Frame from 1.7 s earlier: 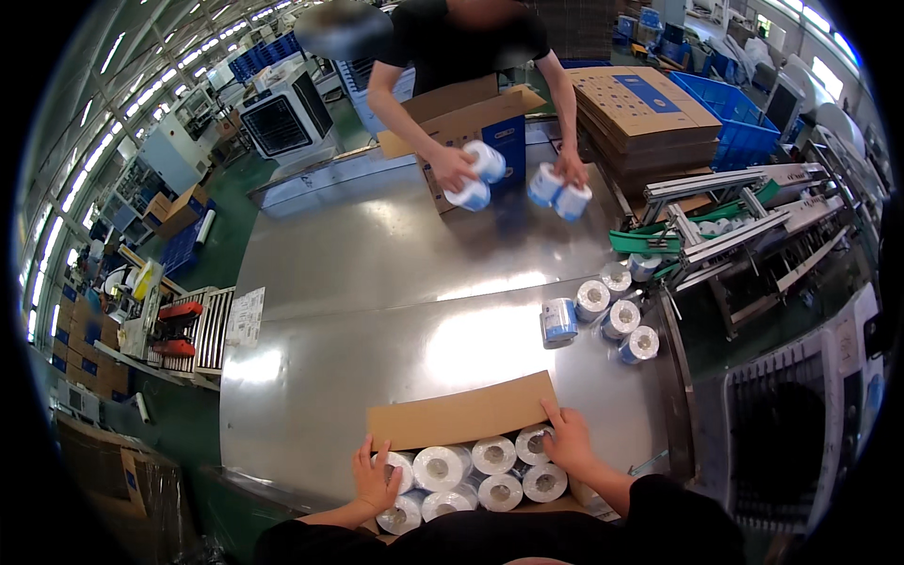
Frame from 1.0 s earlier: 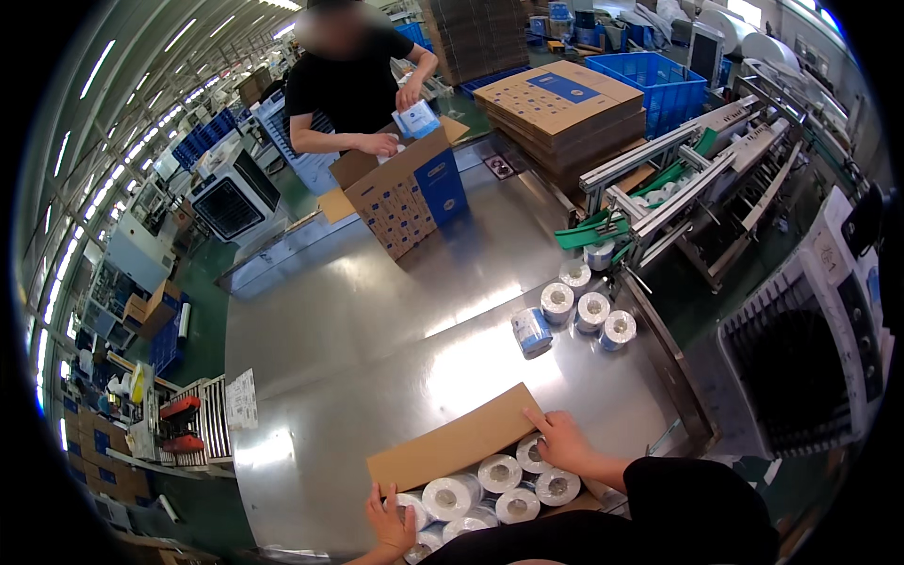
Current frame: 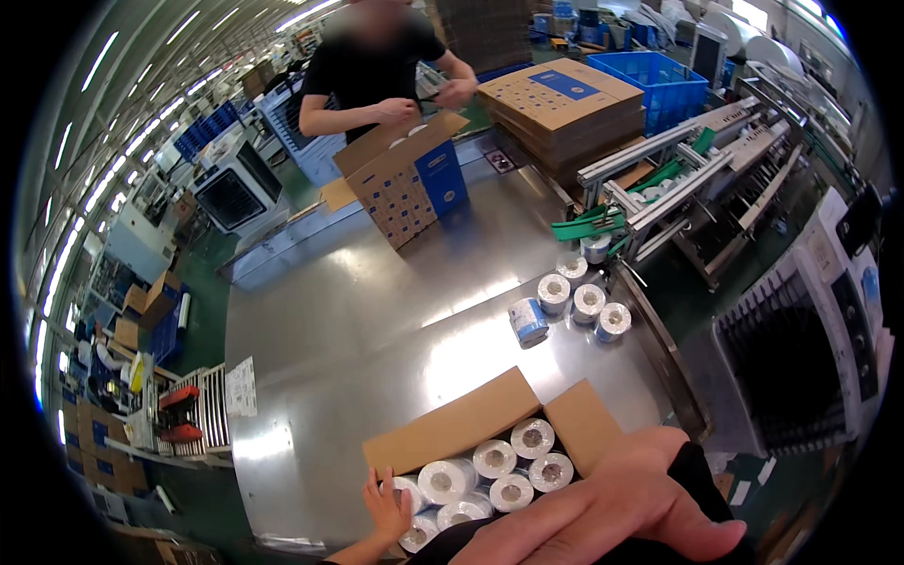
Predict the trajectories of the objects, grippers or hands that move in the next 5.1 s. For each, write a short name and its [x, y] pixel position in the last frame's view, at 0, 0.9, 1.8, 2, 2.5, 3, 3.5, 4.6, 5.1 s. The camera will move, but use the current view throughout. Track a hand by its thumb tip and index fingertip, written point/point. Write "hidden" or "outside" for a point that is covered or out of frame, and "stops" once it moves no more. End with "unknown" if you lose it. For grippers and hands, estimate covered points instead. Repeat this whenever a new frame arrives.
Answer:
right hand: [741, 523]/outside [746, 520]/[636, 564] unknown

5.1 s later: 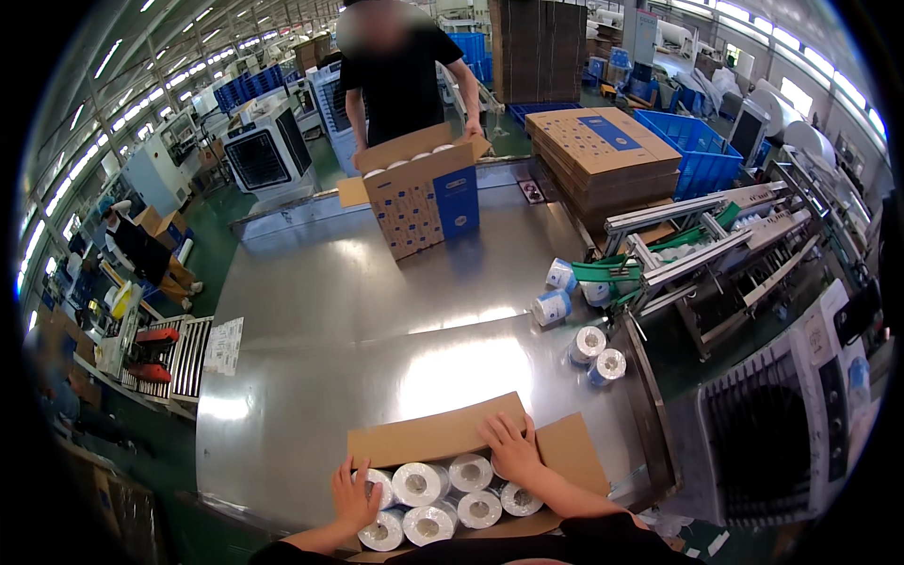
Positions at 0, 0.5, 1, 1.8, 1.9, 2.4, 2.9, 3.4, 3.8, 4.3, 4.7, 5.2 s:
right hand: [499, 452]/[481, 430] [499, 453]/[483, 434] [500, 455]/[484, 433] [499, 452]/[482, 431] [501, 451]/[483, 428] [498, 454]/[481, 432] [499, 450]/[482, 427] [497, 453]/[480, 428] [498, 456]/[480, 431] [544, 432]/[554, 405] [528, 474]/[551, 436] [535, 472]/[547, 441]

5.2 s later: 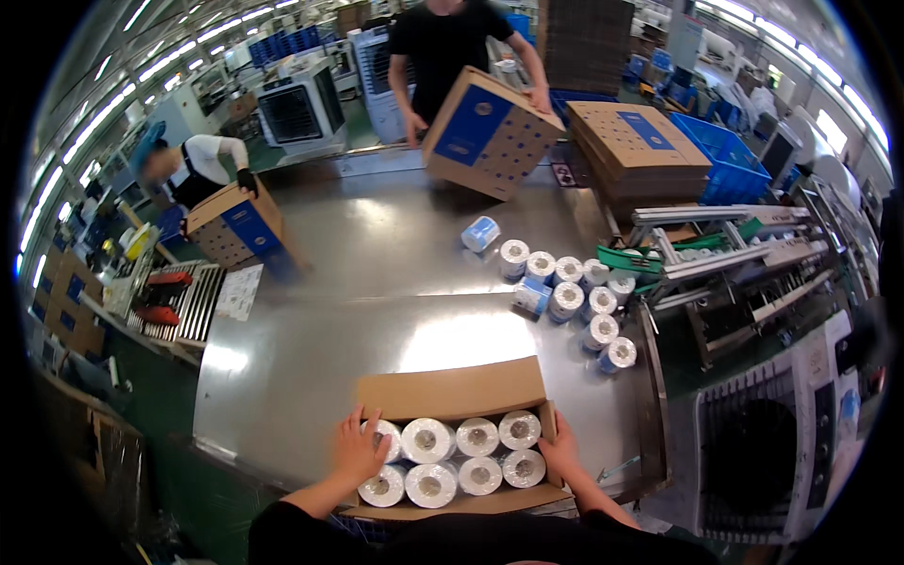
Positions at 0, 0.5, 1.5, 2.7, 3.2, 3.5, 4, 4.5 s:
paper roll in blue and white wrapper: [531, 295] [531, 295] [531, 295] [531, 295] [531, 295] [531, 295] [531, 295] [535, 321]
left hand: [389, 440]/[378, 412] [387, 439]/[376, 413] [385, 438]/[376, 410] [386, 440]/[375, 413] [387, 439]/[377, 412] [386, 439]/[376, 413] [474, 334]/[479, 307] [509, 342]/[501, 330]
right hand: [540, 440]/[556, 411] [540, 436]/[554, 406] [800, 159]/[806, 146] [591, 437]/[598, 416] [644, 324]/[634, 275] [690, 293]/[683, 258] [616, 377]/[632, 363] [592, 353]/[625, 363]

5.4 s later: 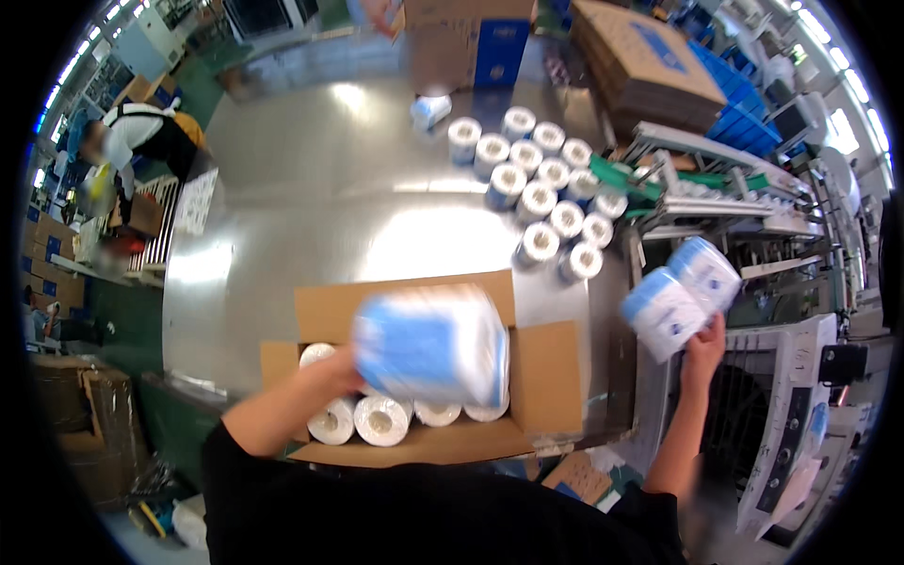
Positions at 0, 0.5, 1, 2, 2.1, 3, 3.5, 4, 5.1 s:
cardboard carton filled with paper rolls: [410, 388] [410, 388] [410, 388] [410, 388] [410, 388] [410, 388] [398, 374] [401, 380] [420, 383]
paper roll in blue and white wrapper: [431, 347] [420, 425] [419, 419] [419, 419] [419, 419] [419, 419] [419, 419] [419, 419] hidden
paper roll in blue and white wrapper: [664, 312] [468, 379] [482, 369] [482, 369] [482, 369] [482, 369] [482, 369] hidden hidden
paper roll in blue and white wrapper: [703, 274] [482, 436] [474, 424] [474, 424] [474, 424] [474, 424] [474, 424] hidden hidden
left hand: [413, 327]/[430, 316] [418, 414]/[433, 399] [375, 395]/[378, 366] [321, 399]/[292, 360] [341, 418]/[325, 376] [413, 425]/[401, 402] [304, 389]/[281, 358] [342, 435]/[329, 416] [362, 386]/[349, 369]
right hand: [680, 325]/[698, 303] [485, 422]/[474, 389] [427, 410]/[424, 363] [423, 399]/[414, 367] [425, 399]/[416, 367] [433, 393]/[429, 368] [535, 399]/[558, 359] [435, 424]/[444, 379] [465, 414]/[503, 359]

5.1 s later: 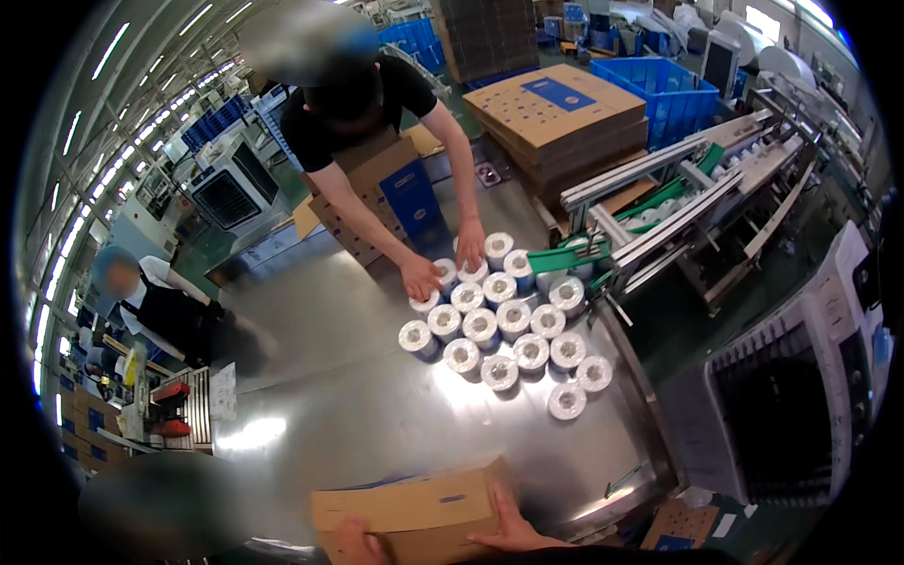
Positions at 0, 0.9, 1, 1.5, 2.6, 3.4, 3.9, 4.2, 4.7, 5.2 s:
cardboard carton filled with paper rolls: [417, 520] [383, 501] [367, 493] [298, 475] [164, 421] stops
left hand: [374, 528]/[361, 516] [338, 519]/[324, 495] [331, 508]/[310, 485] [349, 500]/[313, 475] outside outside outside outside unknown
right hand: [468, 537]/[497, 483] [425, 533]/[460, 499] [406, 534]/[436, 501] [216, 335]/[144, 285] [526, 557]/[521, 546] [532, 560]/[524, 548] [525, 561]/[519, 547] [524, 559]/[520, 545] outside/[428, 549] [614, 552]/[690, 541]

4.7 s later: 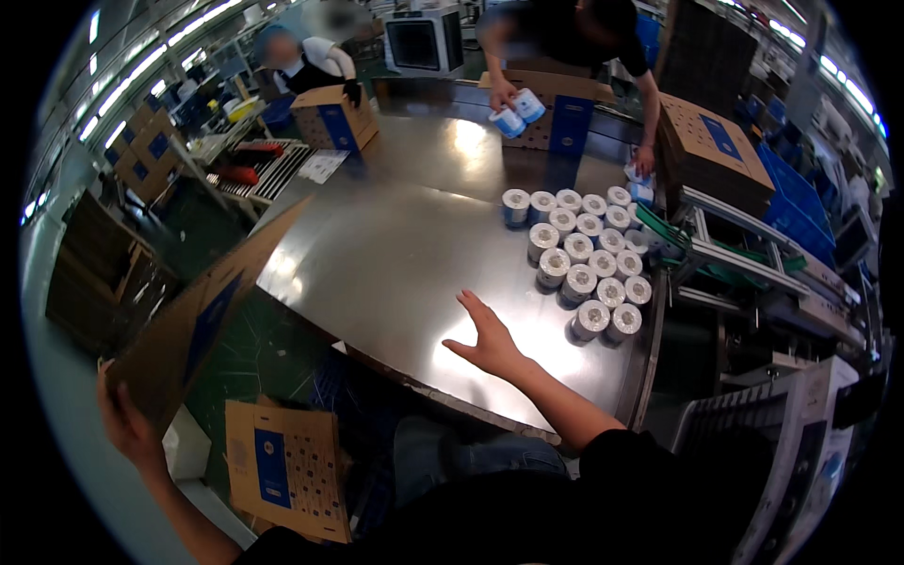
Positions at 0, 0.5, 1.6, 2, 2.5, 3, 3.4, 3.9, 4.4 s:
empty brown carton with blue print: [198, 325] [444, 268] [377, 181] [397, 192] [438, 230] [447, 232] [451, 228] [466, 263] [470, 262]
left hand: [121, 383]/[111, 362] [181, 226]/[173, 214] [368, 245]/[379, 245] [376, 238]/[376, 238] [413, 302]/[414, 303] [369, 297]/[397, 308] [419, 276]/[431, 260] [411, 269]/[415, 242] [413, 273]/[412, 248]
right hand: [450, 348]/[465, 299] [649, 301]/[710, 285] [551, 300]/[578, 289] [599, 334]/[619, 357] [488, 322]/[530, 348] [489, 307]/[509, 337] [512, 324]/[566, 298] [516, 320]/[550, 309] [540, 327]/[558, 317]

